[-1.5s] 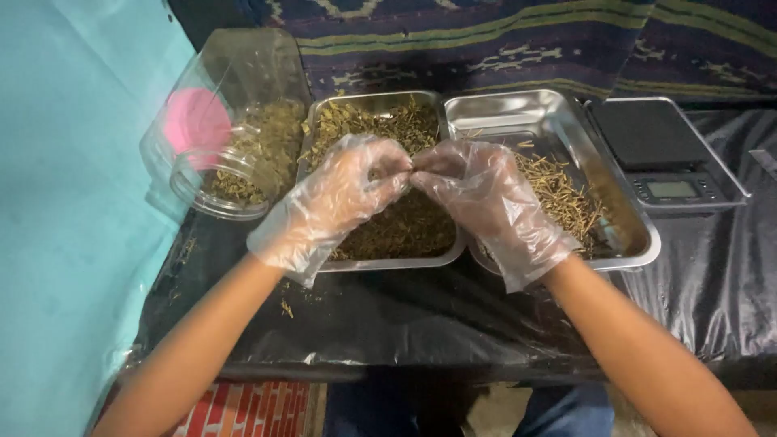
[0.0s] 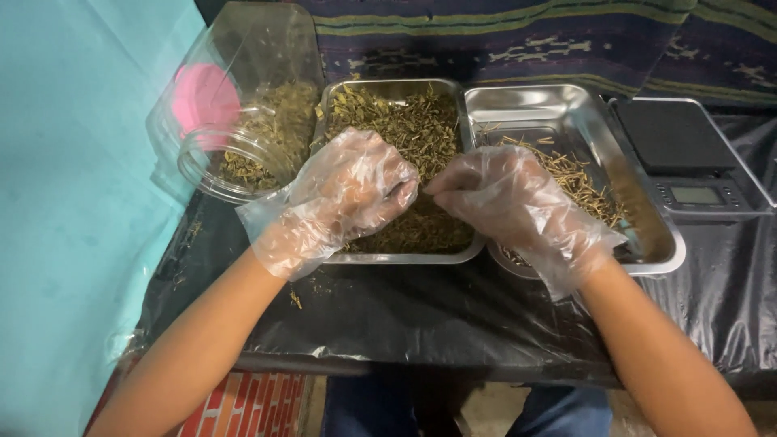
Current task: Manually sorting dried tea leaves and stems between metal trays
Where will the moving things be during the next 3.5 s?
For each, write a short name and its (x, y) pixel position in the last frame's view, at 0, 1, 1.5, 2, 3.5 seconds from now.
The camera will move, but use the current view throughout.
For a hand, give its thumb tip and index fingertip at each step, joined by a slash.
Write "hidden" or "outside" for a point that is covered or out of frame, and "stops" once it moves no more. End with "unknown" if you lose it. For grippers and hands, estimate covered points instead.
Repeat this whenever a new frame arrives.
dried tea sprig: (422, 188) (418, 182) (403, 195) (429, 172) hidden
left hand: (420, 182)/(382, 193) (403, 185)/(365, 181) (397, 171)/(390, 169) (417, 180)/(404, 174) (401, 161)/(399, 165)
right hand: (434, 198)/(436, 197) (430, 188)/(438, 181) (405, 202)/(409, 200) (453, 179)/(440, 183) (507, 157)/(508, 159)

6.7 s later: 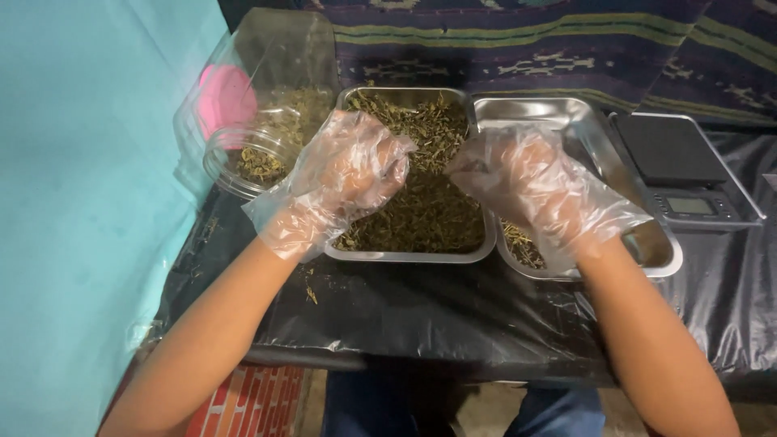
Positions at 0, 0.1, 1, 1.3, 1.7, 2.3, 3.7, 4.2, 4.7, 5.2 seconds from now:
left hand: (406, 160)/(400, 157) (408, 160)/(400, 157) (434, 174)/(429, 156) (424, 179)/(414, 165) (312, 185)/(310, 193) (263, 165)/(254, 167) (424, 159)/(422, 149) (285, 192)/(277, 187) (287, 205)/(276, 193) (380, 124)/(414, 143)
right hand: (484, 157)/(492, 151) (451, 170)/(453, 169) (436, 161)/(438, 165) (436, 161)/(439, 167) (450, 150)/(459, 160) (437, 141)/(437, 154) (436, 155)/(443, 167) (442, 144)/(450, 149) (436, 172)/(444, 168) (449, 159)/(457, 164)

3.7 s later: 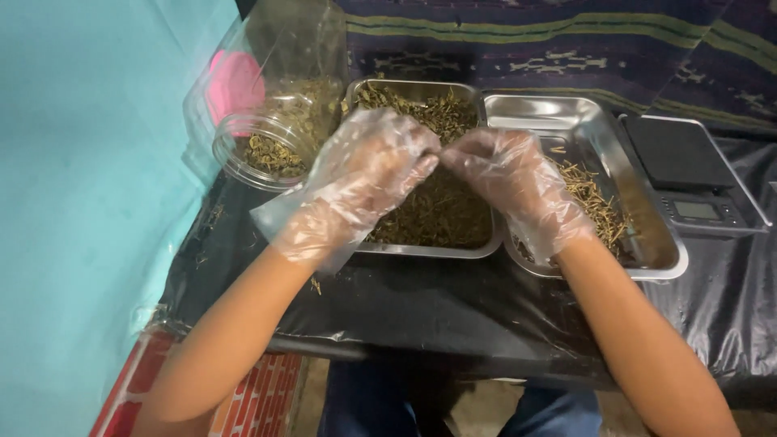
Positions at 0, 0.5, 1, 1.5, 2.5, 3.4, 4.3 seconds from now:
left hand: (432, 155)/(430, 144) (291, 182)/(283, 177) (292, 195)/(281, 183) (391, 116)/(424, 137) (341, 148)/(344, 156) (309, 186)/(328, 185) (449, 159)/(445, 150)
right hand: (444, 151)/(451, 163) (451, 139)/(458, 145) (442, 168)/(451, 164) (456, 155)/(464, 161) (452, 145)/(457, 155) (451, 168)/(456, 163) (453, 148)/(455, 160)

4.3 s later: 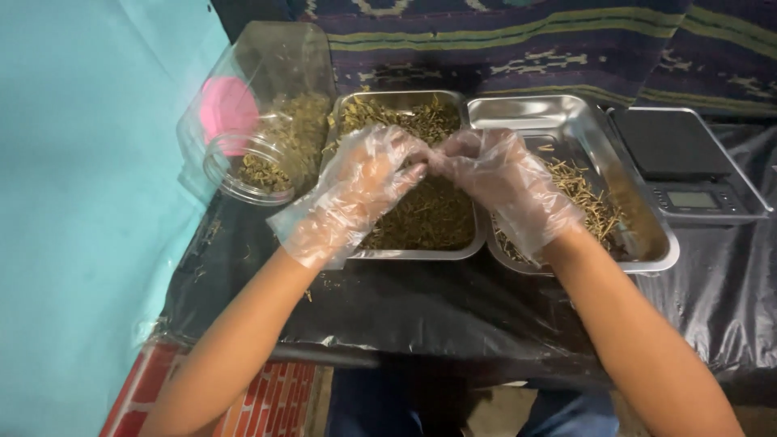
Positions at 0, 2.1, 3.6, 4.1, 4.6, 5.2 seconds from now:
left hand: (429, 165)/(426, 156) (362, 126)/(367, 148) (336, 121)/(348, 115) (353, 121)/(355, 118) (367, 135)/(371, 156) (397, 162)/(409, 171)
right hand: (435, 154)/(439, 166) (438, 162)/(446, 166) (436, 174)/(441, 174) (425, 195)/(425, 193) (445, 185)/(438, 187) (456, 179)/(461, 189)

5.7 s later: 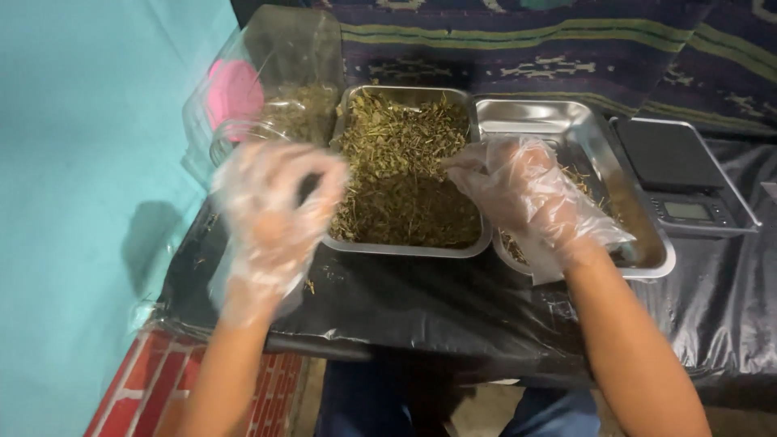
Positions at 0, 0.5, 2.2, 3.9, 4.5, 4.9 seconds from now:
left hand: (344, 174)/(333, 171) (262, 179)/(262, 174) (440, 189)/(418, 179) (319, 183)/(309, 197) (394, 151)/(405, 145) (403, 144)/(398, 144)
right hand: (445, 179)/(453, 181) (454, 164)/(460, 177) (501, 150)/(488, 144) (459, 177)/(472, 169) (406, 242)/(409, 173) (421, 173)/(421, 167)

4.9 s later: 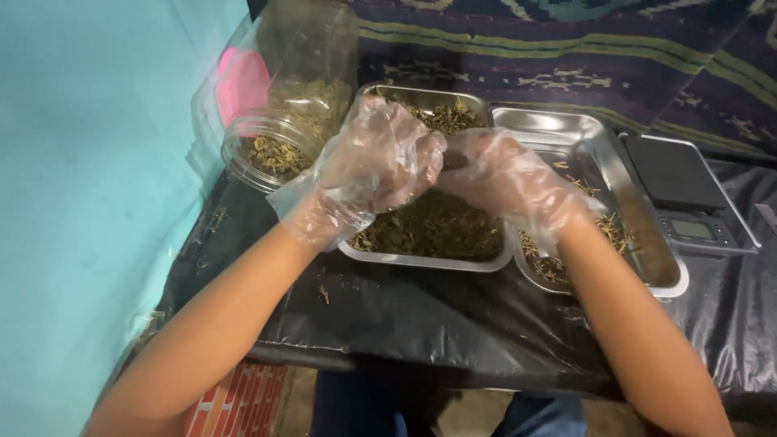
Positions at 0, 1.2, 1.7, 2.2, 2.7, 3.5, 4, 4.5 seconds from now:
left hand: (423, 146)/(417, 146) (379, 111)/(370, 137) (383, 131)/(371, 142) (419, 156)/(410, 168) (424, 162)/(415, 170) (389, 124)/(396, 145) (402, 122)/(412, 131) (363, 93)/(372, 114)
right hand: (438, 176)/(437, 170) (508, 158)/(484, 161) (526, 159)/(551, 161) (463, 202)/(464, 196) (458, 207)/(457, 201) (496, 172)/(499, 169) (495, 180)/(489, 177) (446, 188)/(443, 184)

